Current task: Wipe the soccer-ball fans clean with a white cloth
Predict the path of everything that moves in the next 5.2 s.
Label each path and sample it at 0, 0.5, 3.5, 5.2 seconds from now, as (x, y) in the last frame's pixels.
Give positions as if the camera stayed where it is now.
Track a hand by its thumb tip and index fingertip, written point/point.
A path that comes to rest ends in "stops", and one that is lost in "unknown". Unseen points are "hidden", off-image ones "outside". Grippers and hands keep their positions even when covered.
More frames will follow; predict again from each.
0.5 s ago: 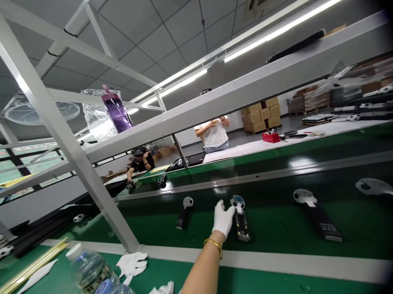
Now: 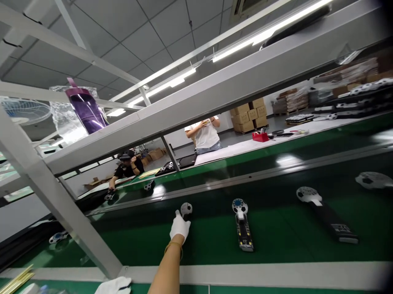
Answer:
soccer-ball fan with black handle: (185, 216) outside outside (247, 222)
left hand: (190, 221)/(180, 211) outside outside outside/(193, 271)

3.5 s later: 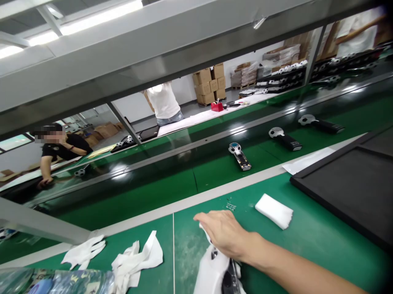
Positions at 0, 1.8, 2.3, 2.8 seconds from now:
soccer-ball fan with black handle: (226, 265) (199, 172) stops
white wiping cloth: (206, 232) hidden hidden (239, 235)
clear plastic bottle with blue cap: (68, 283) (68, 283) outside (179, 263)
left hand: (223, 247)/(227, 244) (168, 221)/(155, 207) (93, 280)/(73, 284) (184, 271)/(170, 238)

